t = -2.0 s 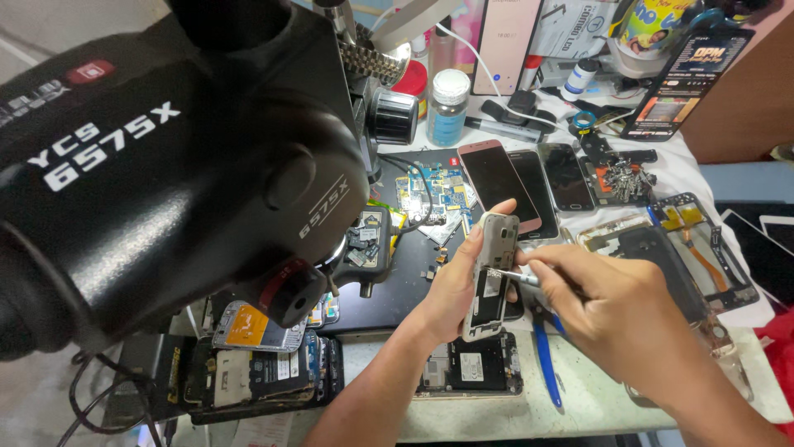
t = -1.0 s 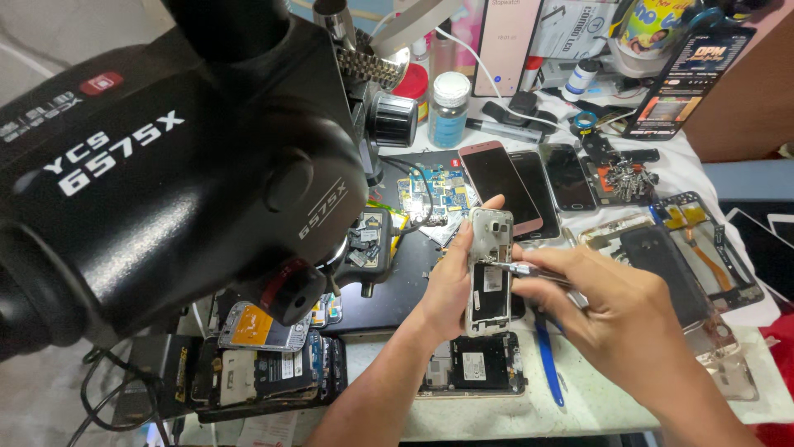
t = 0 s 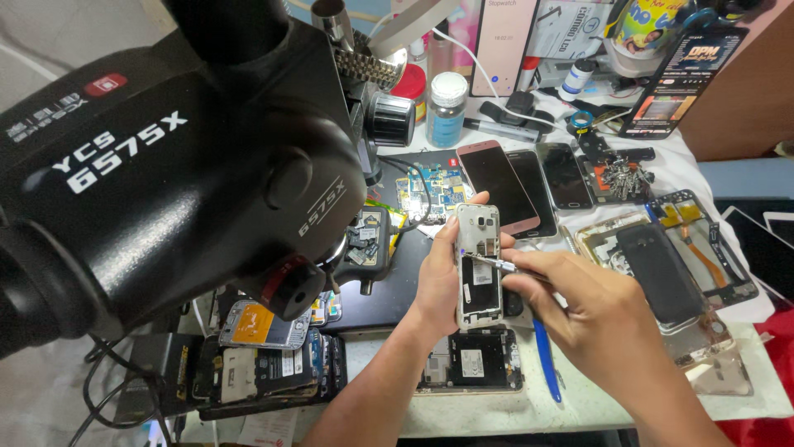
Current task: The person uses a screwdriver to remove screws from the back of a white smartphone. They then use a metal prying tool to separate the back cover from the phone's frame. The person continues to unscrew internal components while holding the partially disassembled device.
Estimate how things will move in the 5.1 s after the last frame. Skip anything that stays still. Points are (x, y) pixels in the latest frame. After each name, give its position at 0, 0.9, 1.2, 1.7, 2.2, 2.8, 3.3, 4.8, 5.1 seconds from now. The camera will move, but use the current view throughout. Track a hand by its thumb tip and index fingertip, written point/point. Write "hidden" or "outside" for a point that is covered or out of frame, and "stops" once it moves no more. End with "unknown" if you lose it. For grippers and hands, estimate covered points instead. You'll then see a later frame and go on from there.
silver precision screwdriver with red cap: (521, 269) (522, 268) (525, 273) (576, 245) (588, 245) (582, 248) (583, 249) (556, 252) (547, 250)
left hand: (449, 219)/(485, 197) (455, 217)/(488, 195) (454, 219)/(488, 197) (463, 221)/(491, 212) (480, 249)/(513, 223) (489, 254)/(513, 228) (493, 256)/(516, 229) (491, 255)/(521, 235) (495, 258)/(521, 242)
right hand: (513, 283)/(514, 253) (522, 281)/(522, 252) (527, 286)/(523, 257) (577, 253)/(586, 241) (584, 245)/(592, 238) (576, 246)/(582, 240) (570, 247)/(573, 241) (555, 261)/(549, 244) (550, 250)/(538, 232)

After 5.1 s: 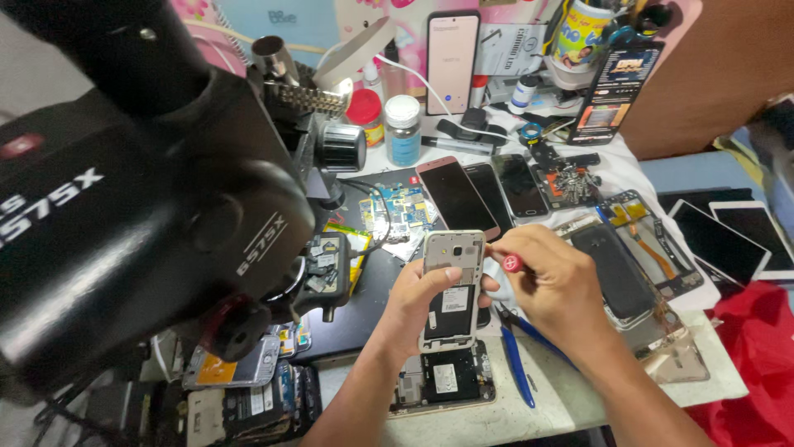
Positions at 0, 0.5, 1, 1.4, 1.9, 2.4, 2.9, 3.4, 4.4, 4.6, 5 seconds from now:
silver precision screwdriver with red cap: (506, 260) (553, 223) (606, 156) (546, 231) (494, 245) (490, 250) (474, 254) (479, 260) (492, 253) (489, 252) (529, 248)
left hand: (458, 271)/(483, 253) (436, 244)/(480, 243) (406, 228)/(457, 215) (408, 227)/(447, 206) (417, 233)/(452, 208) (423, 235)/(452, 210) (419, 235)/(452, 215) (417, 236)/(451, 229) (422, 232)/(457, 225) (421, 232)/(456, 225) (410, 229)/(448, 212)
right hand: (509, 259)/(496, 242) (545, 226)/(545, 222) (590, 158)/(613, 165) (540, 230)/(540, 215) (479, 251)/(501, 215) (476, 251)/(484, 236) (474, 275)/(470, 255) (474, 267)/(470, 241) (479, 268)/(475, 229) (477, 268)/(473, 230) (520, 252)/(524, 235)

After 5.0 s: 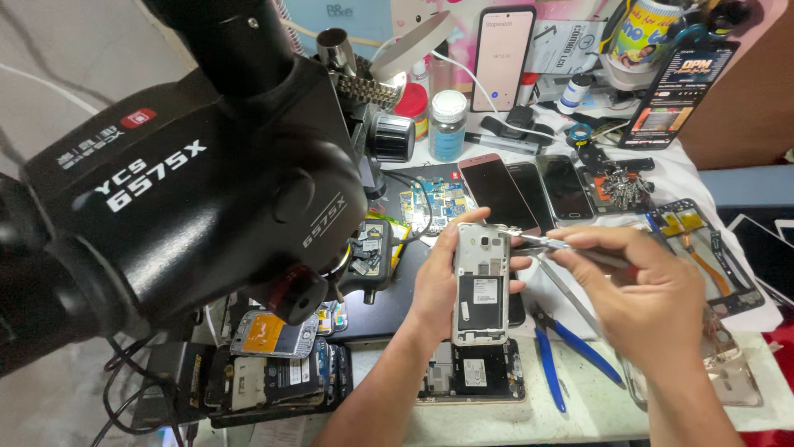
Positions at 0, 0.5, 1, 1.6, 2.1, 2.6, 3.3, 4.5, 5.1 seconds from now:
silver precision screwdriver with red cap: (573, 251) (579, 256) (569, 263) (558, 277) (551, 277) (533, 272) (552, 270) (560, 267) (589, 249)
left hand: (449, 224)/(488, 210) (487, 243)/(495, 237) (496, 253)/(504, 247) (426, 222)/(495, 229) (431, 222)/(496, 232) (439, 223)/(499, 236) (438, 225)/(490, 225) (438, 224)/(488, 222) (469, 243)/(509, 235)
right hand: (563, 254)/(569, 237) (572, 263)/(581, 250) (558, 270)/(564, 258) (558, 285)/(570, 271) (544, 285)/(552, 270) (546, 288)/(540, 280) (538, 286)/(541, 252) (558, 279)/(557, 258) (583, 253)/(588, 240)

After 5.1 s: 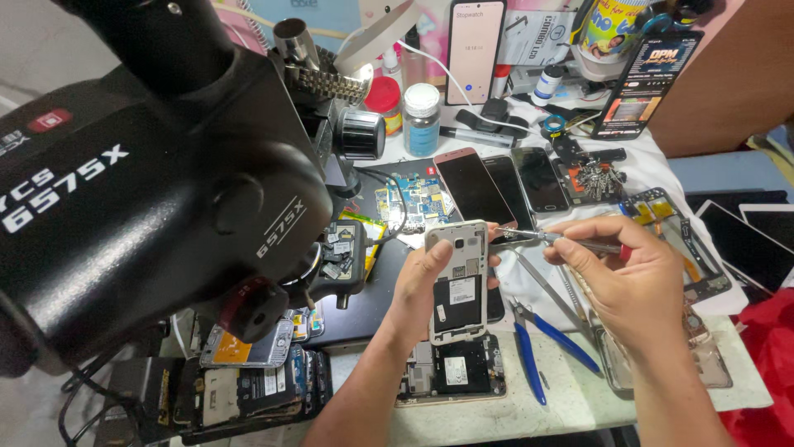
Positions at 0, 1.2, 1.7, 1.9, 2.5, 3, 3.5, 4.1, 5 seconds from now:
silver precision screwdriver with red cap: (564, 241) (552, 245) (537, 244) (529, 242) (529, 238) (540, 245) (544, 247) (547, 249) (561, 245)
left hand: (445, 240)/(486, 230) (423, 224)/(476, 209) (428, 226)/(479, 212) (435, 230)/(482, 217) (434, 225)/(480, 216) (437, 225)/(481, 218) (436, 224)/(481, 218) (438, 225)/(483, 218) (422, 221)/(476, 218)
right hand: (558, 245)/(563, 232) (549, 255)/(559, 240) (536, 253)/(546, 240) (530, 249)/(535, 230) (532, 249)/(539, 223) (533, 250)/(539, 227) (533, 253)/(539, 227) (536, 258)/(542, 231) (554, 251)/(557, 237)

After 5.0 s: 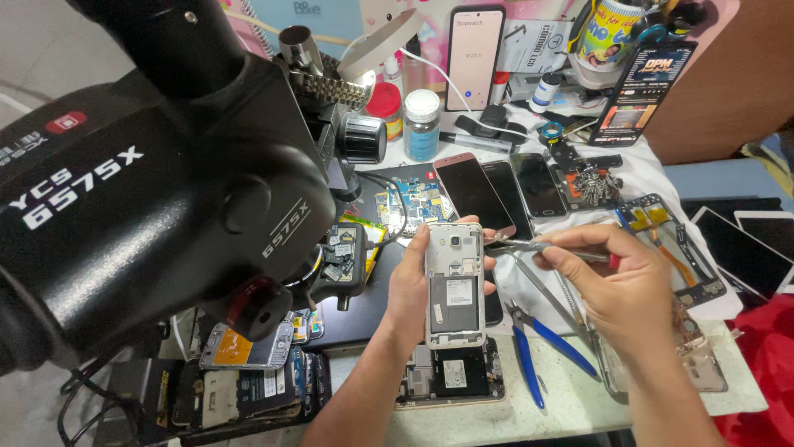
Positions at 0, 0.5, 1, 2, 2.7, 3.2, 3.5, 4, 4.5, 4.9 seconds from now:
silver precision screwdriver with red cap: (558, 250) (544, 239) (541, 238) (543, 240) (541, 244) (530, 236) (503, 235) (509, 235) (526, 237) (529, 245)
left hand: (421, 225)/(474, 223) (421, 224)/(477, 217) (421, 226)/(478, 217) (423, 223)/(480, 217) (422, 223)/(478, 217) (426, 225)/(480, 217) (429, 229)/(481, 221) (441, 232)/(491, 226) (432, 225)/(483, 233) (454, 238)/(496, 244)
right hand: (552, 256)/(554, 242) (558, 239)/(555, 236) (554, 237)/(550, 235) (541, 246)/(548, 238) (546, 246)/(550, 239) (547, 245)/(554, 246) (508, 247)/(516, 229) (495, 243)/(502, 236) (510, 247)/(510, 240) (510, 252)/(517, 235)

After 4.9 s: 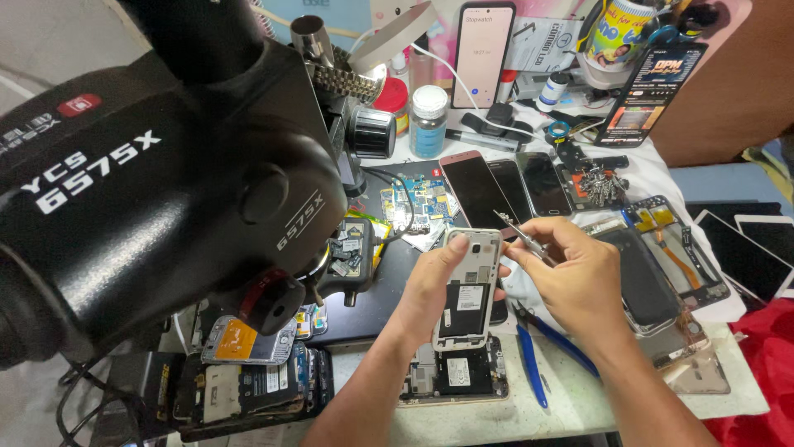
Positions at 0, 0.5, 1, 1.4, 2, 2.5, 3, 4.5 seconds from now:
white smartphone without back cover: (468, 289) (467, 295) (469, 296) (458, 282) (456, 280) (453, 275) (457, 278) (462, 282)
silver precision screwdriver with red cap: (533, 245) (541, 240) (534, 242) (517, 255) (515, 253) (542, 277) (520, 260) (514, 255)
left hand: (459, 236)/(500, 243) (468, 247)/(504, 250) (481, 258)/(507, 240) (461, 243)/(486, 234) (441, 229)/(485, 230) (416, 219)/(464, 206) (424, 220)/(470, 206) (432, 223)/(478, 212)
right hand: (514, 251)/(521, 234) (520, 255)/(526, 237) (523, 254)/(522, 247) (526, 264)/(518, 256) (522, 259)/(508, 257) (543, 290)/(550, 273) (518, 272)/(520, 255) (512, 268)/(508, 238)

